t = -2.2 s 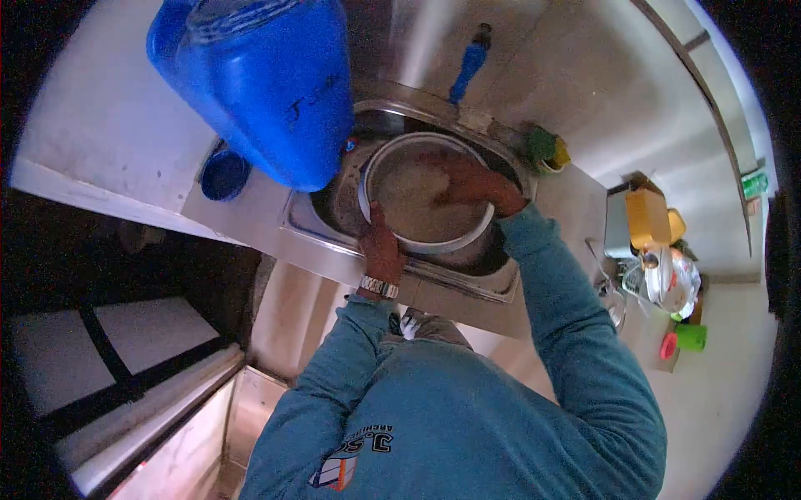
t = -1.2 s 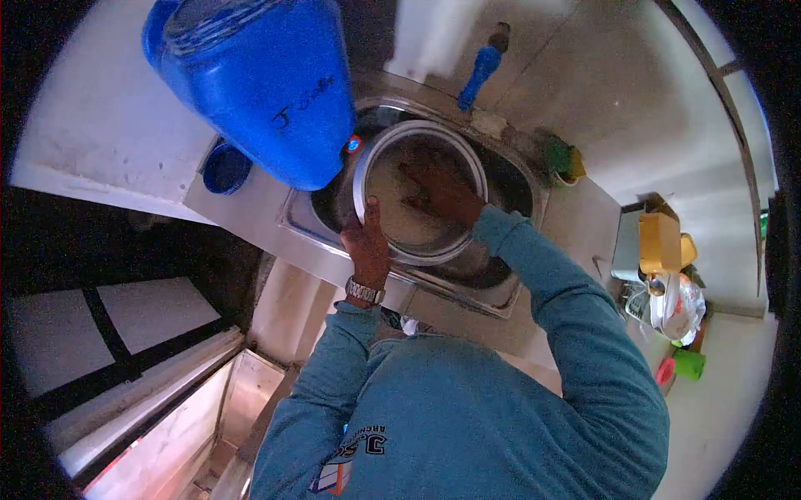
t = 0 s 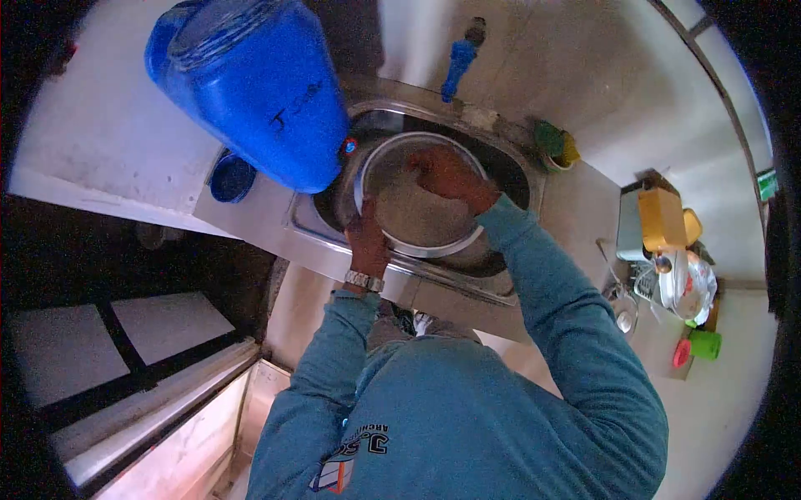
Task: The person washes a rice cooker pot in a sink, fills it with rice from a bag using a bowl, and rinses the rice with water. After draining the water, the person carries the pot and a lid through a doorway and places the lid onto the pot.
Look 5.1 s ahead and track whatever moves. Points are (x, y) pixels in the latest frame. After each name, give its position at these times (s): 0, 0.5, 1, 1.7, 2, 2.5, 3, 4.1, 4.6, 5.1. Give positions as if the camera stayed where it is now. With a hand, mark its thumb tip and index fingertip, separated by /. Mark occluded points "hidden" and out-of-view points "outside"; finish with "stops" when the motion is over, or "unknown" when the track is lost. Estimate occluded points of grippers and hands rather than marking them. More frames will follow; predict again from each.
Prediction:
metal rice cooker pot: (421, 195) (399, 184) (393, 177) (397, 167) (395, 166) (392, 177) (396, 178) (454, 204) (443, 209) (441, 207)
left hand: (386, 211)/(375, 199) (383, 208)/(367, 207) (380, 218)/(355, 195) (369, 199)/(365, 199) (375, 212)/(348, 199) (372, 216)/(355, 199) (367, 202)/(361, 196) (391, 204)/(412, 223) (391, 215)/(399, 224) (384, 204)/(399, 219)
right hand: (412, 173)/(412, 163) (345, 153)/(345, 144) (370, 144)/(372, 146) (388, 181)/(390, 178) (387, 151)/(392, 149) (355, 144)/(359, 131) (340, 152)/(348, 139) (458, 247)/(448, 240) (431, 234)/(426, 189) (444, 211)/(429, 195)

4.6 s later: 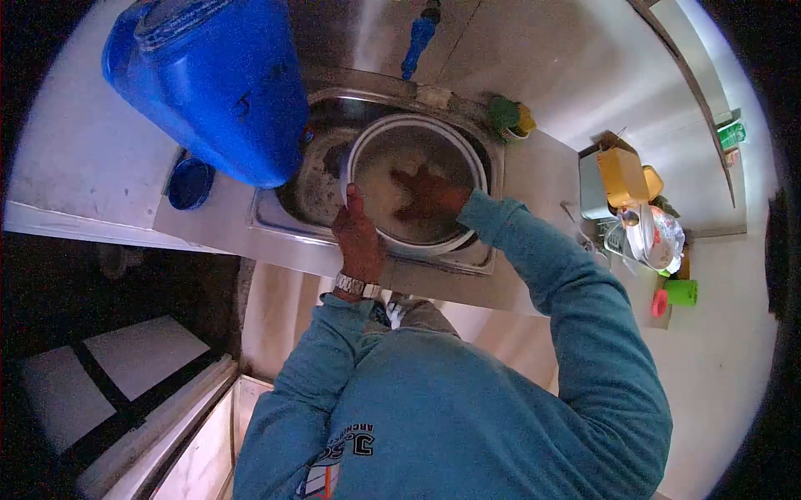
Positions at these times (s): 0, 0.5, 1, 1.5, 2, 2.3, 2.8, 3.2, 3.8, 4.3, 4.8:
metal rice cooker pot: (414, 185) (413, 183) (406, 180) (394, 165) (400, 165) (395, 161) (411, 163) (415, 162) (418, 164) (419, 165) (382, 177)
left hand: (363, 196)/(369, 206) (355, 185)/(370, 201) (363, 192)/(345, 176) (347, 172)/(328, 151) (353, 171)/(356, 145) (347, 180)/(357, 144) (384, 158)/(373, 162) (397, 157)/(374, 175) (408, 158)/(386, 179) (409, 162)/(391, 184) (323, 172)/(326, 166)
right hand: (400, 215)/(390, 170) (412, 189)/(395, 175) (431, 180)/(424, 176) (439, 176)/(445, 164) (406, 200)/(412, 183) (403, 206)/(408, 183) (402, 208)/(408, 183) (403, 217)/(406, 190) (402, 215)/(407, 187) (401, 223)/(405, 200) (460, 175)/(463, 169)

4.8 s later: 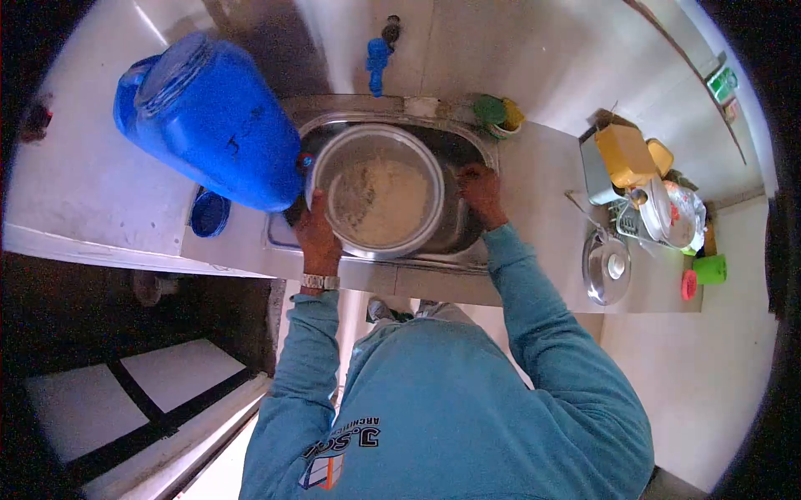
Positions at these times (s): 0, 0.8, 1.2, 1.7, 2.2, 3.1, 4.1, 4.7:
metal rice cooker pot: (376, 191) (353, 179) (348, 181) (347, 176) (347, 176) (353, 177) (345, 176) (346, 177)
left hand: (319, 193)/(324, 188) (364, 227)/(354, 210) (361, 223)/(348, 208) (360, 225)/(349, 212) (353, 211)/(352, 207) (370, 225)/(359, 213) (360, 223)/(352, 210) (356, 218)/(353, 211)
right hand: (454, 179)/(458, 173) (343, 150)/(349, 142) (312, 168)/(303, 153) (348, 173)/(340, 170) (364, 175)/(357, 176) (384, 183)/(379, 185) (366, 179)/(351, 176) (366, 169)/(357, 164)

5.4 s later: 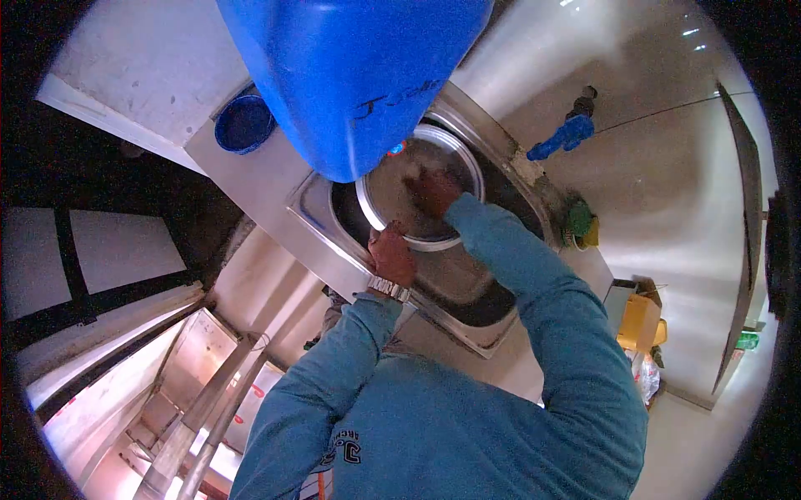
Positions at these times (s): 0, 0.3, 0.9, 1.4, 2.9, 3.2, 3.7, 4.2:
right hand: (415, 186)/(410, 177) (431, 194)/(426, 189) (403, 165)/(394, 150) (410, 224)/(404, 220) (381, 176)/(377, 166) (425, 166)/(428, 166) (419, 162)/(418, 145) (388, 158)/(398, 157)

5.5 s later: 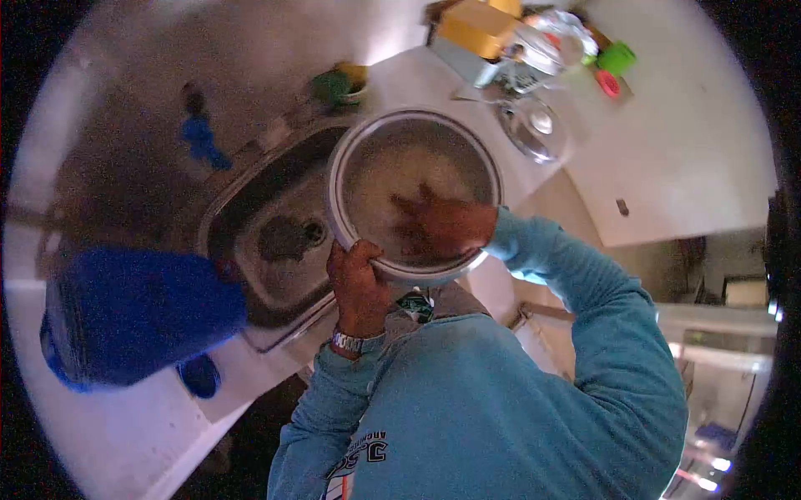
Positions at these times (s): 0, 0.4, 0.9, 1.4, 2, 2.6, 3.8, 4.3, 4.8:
metal rice cooker pot: (414, 196) (548, 214) (599, 240) (618, 248) (640, 248) (655, 227) (658, 213) (652, 210) (640, 194)
left hand: (371, 251)/(367, 246) (497, 253)/(500, 240) (576, 234)/(577, 220) (598, 210)/(603, 221) (628, 207)/(627, 218) (642, 190)/(643, 200) (645, 182)/(647, 190) (635, 191)/(637, 198) (616, 179)/(622, 186)
right hand: (409, 247)/(396, 219) (533, 265)/(523, 255) (580, 220)/(580, 205) (613, 228)/(607, 231) (613, 270)/(612, 266) (630, 223)/(631, 213) (644, 213)/(647, 202) (660, 204)/(654, 192) (633, 209)/(635, 203)

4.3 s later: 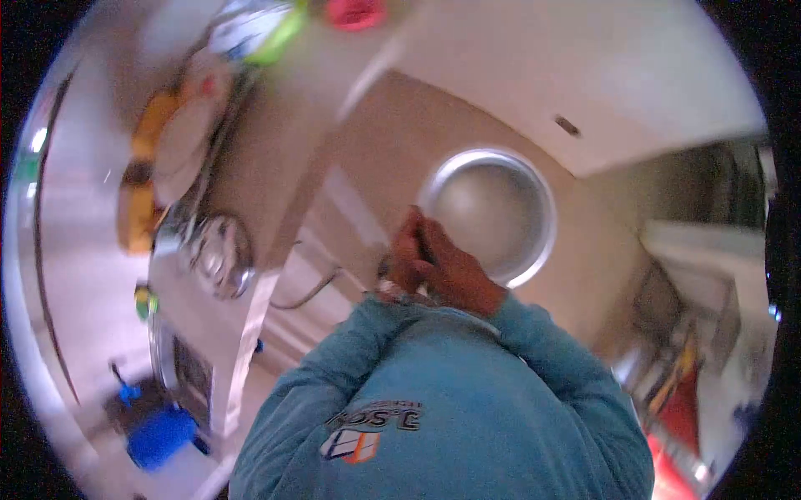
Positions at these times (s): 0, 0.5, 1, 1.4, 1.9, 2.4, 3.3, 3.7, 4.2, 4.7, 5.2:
metal rice cooker pot: (486, 219) (392, 238) (323, 265) (310, 250) (410, 243) (578, 210) (679, 220) (693, 194) (694, 141) (693, 90) (691, 44)
steel pot lid: (222, 256) (222, 256) (222, 256) (218, 260) (462, 84) (637, 295) (674, 308) (693, 256) (721, 189) (716, 151) (699, 100)
left hand: (414, 214)/(434, 215) (336, 236)/(359, 234) (285, 262)/(304, 259) (278, 272)/(295, 273) (347, 227)/(371, 225) (544, 159)/(554, 171) (672, 172)/(674, 185) (684, 155)/(687, 164) (683, 117)/(685, 120) (677, 67)/(681, 71) (679, 26)/(682, 30)
right hand: (418, 260)/(428, 218) (425, 240)/(424, 231) (287, 265)/(288, 249) (211, 268)/(200, 257) (478, 119)/(476, 65) (645, 309)/(653, 304) (673, 322)/(674, 325) (698, 277)/(698, 278) (733, 190)/(730, 188) (724, 146)/(722, 144) (706, 97)/(705, 97)

